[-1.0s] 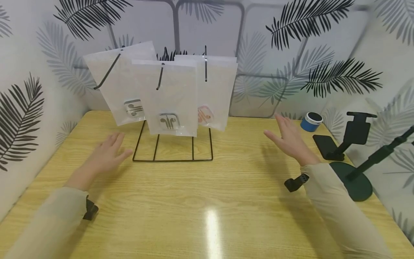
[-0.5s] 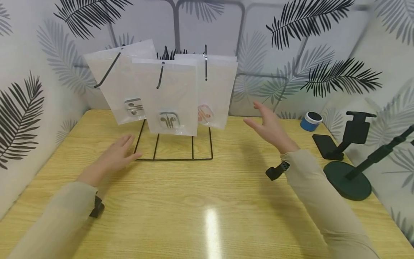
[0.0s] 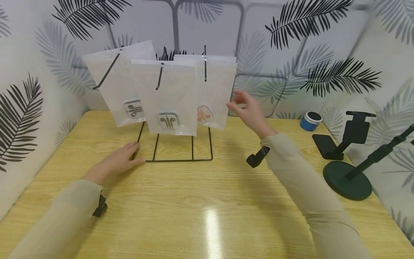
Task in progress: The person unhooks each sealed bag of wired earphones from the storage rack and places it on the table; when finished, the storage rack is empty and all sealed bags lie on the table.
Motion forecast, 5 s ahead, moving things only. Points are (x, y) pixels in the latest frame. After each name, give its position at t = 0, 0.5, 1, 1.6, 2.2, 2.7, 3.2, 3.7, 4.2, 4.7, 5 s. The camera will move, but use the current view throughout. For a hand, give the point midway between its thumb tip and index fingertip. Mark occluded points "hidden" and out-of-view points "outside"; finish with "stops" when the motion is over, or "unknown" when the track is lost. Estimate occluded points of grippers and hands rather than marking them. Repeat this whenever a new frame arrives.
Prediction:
sealed bag of pink earphones: (209, 92) (209, 93) (208, 94) (209, 98) (211, 106) (215, 116) (217, 117) (238, 122) (254, 130) stops
right hand: (229, 101) (223, 98) (223, 100) (225, 102) (228, 109) (232, 118) (238, 122) (259, 126) (271, 135) (271, 135) (270, 130)

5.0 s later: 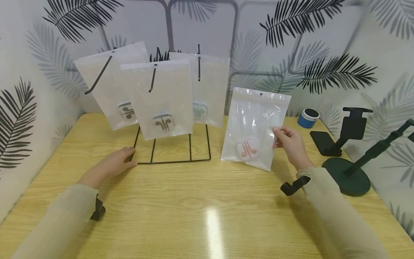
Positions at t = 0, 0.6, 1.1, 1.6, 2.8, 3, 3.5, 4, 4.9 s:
sealed bag of pink earphones: (253, 129) (246, 132) (236, 138) (231, 139) (229, 142) stops
right hand: (268, 129) (258, 127) (251, 130) (248, 132) (252, 132) (255, 126) (243, 99) (221, 92) (219, 97)

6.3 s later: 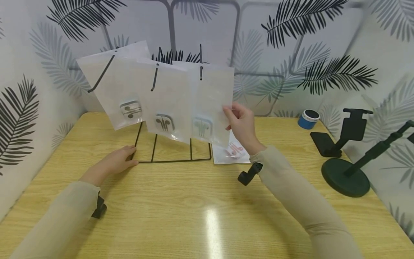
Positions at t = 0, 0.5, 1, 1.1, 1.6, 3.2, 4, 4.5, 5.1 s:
sealed bag of blue earphones: (206, 104) (207, 110) (208, 117) (209, 119) (211, 121) (296, 125) (286, 128) (285, 131) (281, 136)
right hand: (223, 110) (224, 115) (227, 123) (228, 124) (233, 127) (307, 121) (297, 123) (294, 127) (291, 127)

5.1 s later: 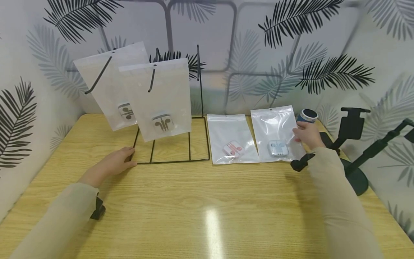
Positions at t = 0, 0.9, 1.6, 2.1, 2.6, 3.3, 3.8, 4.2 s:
right hand: (289, 126) (285, 134) (280, 121) (242, 103) (205, 102) (189, 104) stops

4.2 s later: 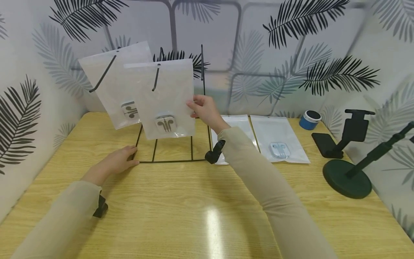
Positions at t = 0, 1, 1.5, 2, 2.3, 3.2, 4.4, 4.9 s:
sealed bag of black earphones: (162, 101) (164, 102) (165, 106) (165, 111) (164, 114) (162, 124) (200, 139) (236, 149)
right hand: (189, 105) (191, 108) (192, 110) (192, 115) (192, 119) (192, 126) (229, 142) (260, 152)

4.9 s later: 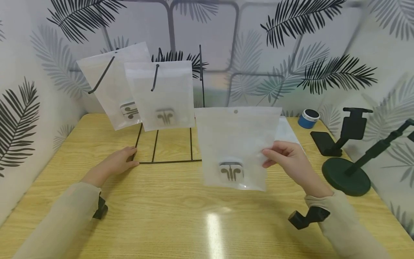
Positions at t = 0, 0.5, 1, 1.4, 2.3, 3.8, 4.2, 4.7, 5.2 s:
sealed bag of black earphones: (235, 148) (266, 160) (292, 183) (308, 196) (307, 209) (301, 212) stops
right hand: (259, 151) (287, 162) (312, 178) (321, 184) (317, 195) (295, 136) (248, 112) (205, 101) (191, 96)

